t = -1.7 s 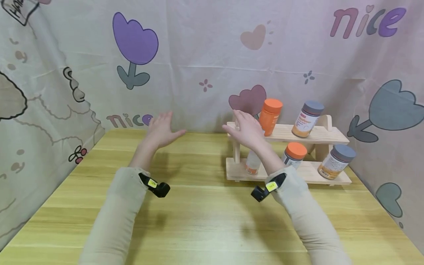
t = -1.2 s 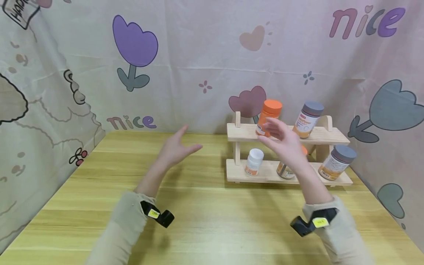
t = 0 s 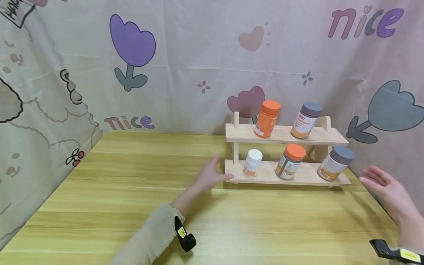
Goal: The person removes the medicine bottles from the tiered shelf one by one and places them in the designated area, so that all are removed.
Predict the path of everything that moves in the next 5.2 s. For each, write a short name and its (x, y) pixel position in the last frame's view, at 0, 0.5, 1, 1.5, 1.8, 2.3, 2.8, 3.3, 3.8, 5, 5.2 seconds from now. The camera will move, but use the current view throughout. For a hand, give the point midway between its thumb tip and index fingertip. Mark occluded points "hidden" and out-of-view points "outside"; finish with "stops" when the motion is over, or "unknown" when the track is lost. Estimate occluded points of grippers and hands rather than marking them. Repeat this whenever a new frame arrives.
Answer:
two-tier wooden shelf: (287, 153) (287, 154) (286, 154) (278, 155) (268, 155) (247, 155) (230, 155) (214, 156) (201, 155) (194, 153) (194, 153)
gray-capped medicine bottle: (306, 121) (307, 120) (306, 120) (298, 121) (289, 122) (266, 121) (248, 122) (233, 121) (219, 120) (211, 118) (211, 118)
all-orange medicine bottle: (267, 119) (268, 119) (267, 119) (258, 120) (248, 120) (226, 119) (207, 119) (191, 120) (176, 119) (170, 117) (170, 117)
gray-capped medicine bottle: (335, 163) (336, 164) (336, 164) (328, 166) (318, 167) (295, 165) (277, 166) (262, 167) (247, 165) (239, 163) (239, 163)
orange-capped bottle with white label: (290, 162) (290, 162) (290, 162) (280, 163) (270, 164) (247, 163) (229, 164) (213, 165) (199, 164) (191, 162) (191, 162)
small white medicine bottle: (252, 163) (252, 163) (253, 163) (242, 164) (232, 164) (210, 164) (191, 165) (175, 167) (161, 166) (154, 163) (154, 163)
left hand: (222, 165) (227, 172) (230, 173) (221, 172) (211, 172) (188, 172) (167, 174) (152, 175) (137, 173) (132, 168) (131, 167)
right hand: (366, 173) (340, 175) (337, 175) (332, 179) (323, 181) (304, 181) (287, 181) (273, 181) (259, 179) (264, 156) (268, 138)

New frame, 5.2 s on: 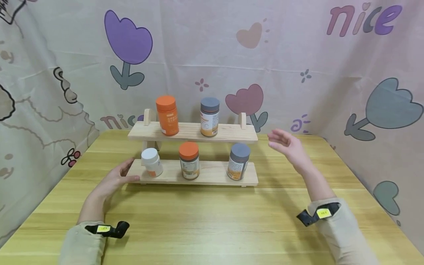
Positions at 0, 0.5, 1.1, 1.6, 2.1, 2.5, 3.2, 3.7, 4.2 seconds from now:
gray-capped medicine bottle: (209, 117) (209, 117) (209, 117) (209, 117) (216, 117) (237, 113) (278, 125) (278, 145) (273, 152)
right hand: (266, 137) (239, 114) (213, 110) (204, 106) (213, 105) (235, 101) (279, 114) (279, 135) (275, 143)

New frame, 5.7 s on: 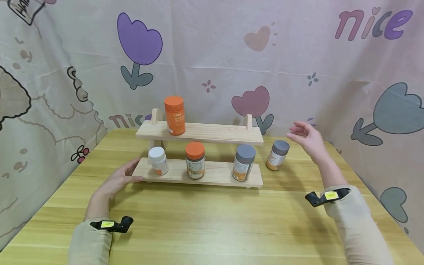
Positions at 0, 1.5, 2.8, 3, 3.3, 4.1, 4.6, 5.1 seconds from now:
all-orange medicine bottle: (175, 116) (175, 116) (174, 117) (174, 117) (177, 117) (199, 116) (217, 117) (234, 117)
right hand: (289, 127) (195, 100) (166, 106) (167, 106) (170, 107) (194, 105) (213, 106) (232, 106)

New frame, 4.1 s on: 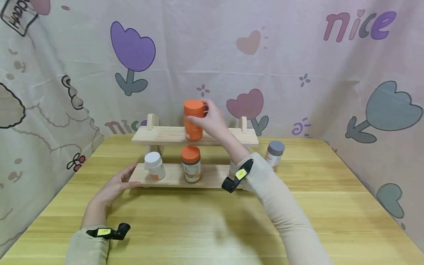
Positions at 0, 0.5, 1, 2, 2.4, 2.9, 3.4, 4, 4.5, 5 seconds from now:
all-orange medicine bottle: (193, 120) (211, 120) (229, 119) (271, 127) (289, 130) (306, 136) (304, 148) (305, 156) stops
right hand: (188, 109) (207, 109) (226, 109) (272, 117) (292, 119) (310, 127) (309, 140) (308, 150) (308, 151) (316, 150)

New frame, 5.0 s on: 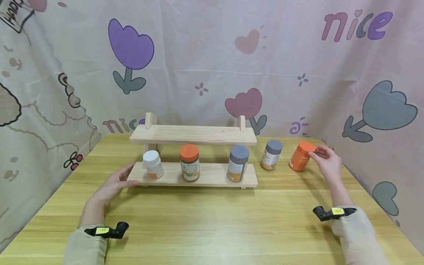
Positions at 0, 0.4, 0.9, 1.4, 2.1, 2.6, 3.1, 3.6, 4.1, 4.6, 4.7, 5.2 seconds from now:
gray-capped medicine bottle: (238, 163) (238, 163) (238, 163) (238, 163) (238, 163) (238, 164) (247, 164) (261, 163) (275, 165) (278, 169) stops
right hand: (313, 149) (315, 144) (287, 140) (254, 146) (235, 153) (236, 154) (245, 154) (260, 152) (275, 155) (278, 160) (277, 161) (278, 163)

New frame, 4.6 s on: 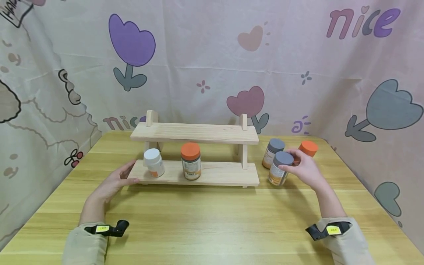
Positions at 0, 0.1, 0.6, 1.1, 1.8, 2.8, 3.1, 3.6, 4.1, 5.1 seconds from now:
orange-capped bottle with white label: (191, 161) (191, 161) (191, 161) (191, 161) (191, 161) (191, 161) (191, 161) (191, 161) (191, 162) (222, 157)
right hand: (280, 159) (279, 161) (280, 163) (283, 160) (267, 150) (201, 150) (192, 151) (185, 153) (184, 154) (219, 146)

